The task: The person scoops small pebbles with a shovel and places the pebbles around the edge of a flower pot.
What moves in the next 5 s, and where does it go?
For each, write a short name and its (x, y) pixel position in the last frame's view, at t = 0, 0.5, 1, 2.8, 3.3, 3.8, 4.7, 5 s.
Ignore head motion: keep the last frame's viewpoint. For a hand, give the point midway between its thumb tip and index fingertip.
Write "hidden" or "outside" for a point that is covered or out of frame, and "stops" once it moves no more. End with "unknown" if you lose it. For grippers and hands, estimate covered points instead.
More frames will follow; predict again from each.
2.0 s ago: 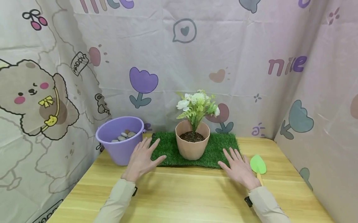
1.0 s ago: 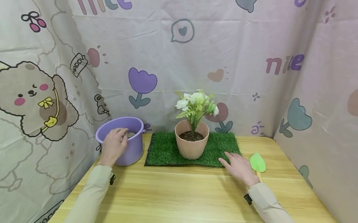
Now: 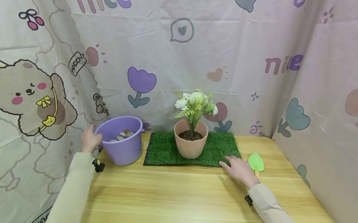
purple plastic bucket: (121, 141) (121, 142) (119, 147) hidden hidden (123, 164) (153, 169) (158, 169)
small green shovel with wooden handle: (257, 167) (257, 167) (257, 167) (257, 167) (256, 163) (255, 164) (249, 159) (248, 159)
left hand: (89, 130) (90, 132) (89, 139) unknown
right hand: (220, 160) (220, 162) (222, 164) (241, 172) (249, 175) (255, 171) (251, 172) (251, 172)

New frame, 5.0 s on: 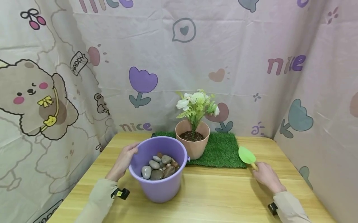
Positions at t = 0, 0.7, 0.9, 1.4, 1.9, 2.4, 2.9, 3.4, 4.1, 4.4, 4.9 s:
purple plastic bucket: (159, 170) (171, 171) (173, 171) (181, 172) (188, 173) stops
small green shovel with wooden handle: (250, 160) (245, 155) (245, 155) (241, 155) (236, 153) (233, 154) (224, 145) (208, 146) (202, 156) (201, 158) (203, 167)
left hand: (136, 149) (148, 149) (151, 149) (158, 150) (165, 149) stops
right hand: (252, 173) (247, 165) (247, 165) (245, 164) (242, 162) (239, 163) (229, 154) (213, 152) (208, 161) (208, 164) (209, 170)

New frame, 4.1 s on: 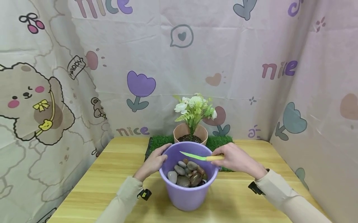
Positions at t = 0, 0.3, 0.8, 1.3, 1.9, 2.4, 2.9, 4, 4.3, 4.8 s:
small green shovel with wooden handle: (201, 158) (200, 161) (202, 169) (202, 167) (200, 163) (198, 158) (197, 157) (202, 139) (202, 136) (197, 139)
gray-brown rounded pebble: (192, 165) (192, 165) (192, 165) (193, 162) (192, 157) (186, 153) (183, 150) (189, 132) (190, 130) (185, 135)
right hand: (207, 163) (207, 166) (208, 173) (208, 170) (205, 167) (203, 163) (204, 163) (208, 143) (207, 140) (199, 141)

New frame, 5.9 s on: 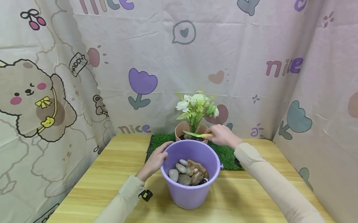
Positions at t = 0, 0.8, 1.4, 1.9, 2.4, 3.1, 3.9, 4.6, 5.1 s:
small green shovel with wooden handle: (199, 136) (199, 136) (201, 146) (196, 162) (196, 166) (195, 162) (194, 158) (197, 153) (198, 153)
small pale gray pebble: (183, 162) (183, 162) (183, 162) (183, 162) (183, 162) (182, 160) (178, 155) (182, 148) (183, 147)
right hand: (202, 138) (203, 140) (204, 149) (202, 163) (201, 169) (197, 163) (198, 160) (202, 157) (204, 157)

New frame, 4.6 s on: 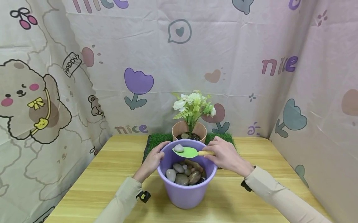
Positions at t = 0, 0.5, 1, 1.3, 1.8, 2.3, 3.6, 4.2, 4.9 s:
small green shovel with wooden handle: (194, 153) (195, 152) (197, 144) (196, 142) (197, 138) (196, 134) (193, 137) (195, 134) (194, 134)
small pale gray pebble: (178, 148) (179, 147) (181, 139) (181, 136) (184, 132) (184, 130) (179, 138) stops
right hand: (199, 156) (201, 156) (203, 148) (203, 145) (204, 141) (201, 137) (196, 139) (199, 137) (199, 139)

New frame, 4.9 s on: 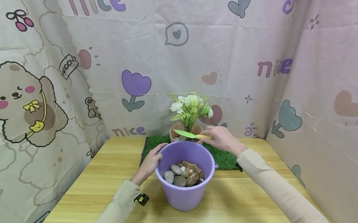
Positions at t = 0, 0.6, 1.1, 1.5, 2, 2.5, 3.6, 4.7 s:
small green shovel with wooden handle: (192, 136) (191, 146) (193, 156) (194, 166) (193, 173) (192, 171) (189, 167) (185, 164)
right hand: (197, 140) (197, 149) (200, 158) (201, 165) (202, 171) (198, 171) (194, 167) (190, 165)

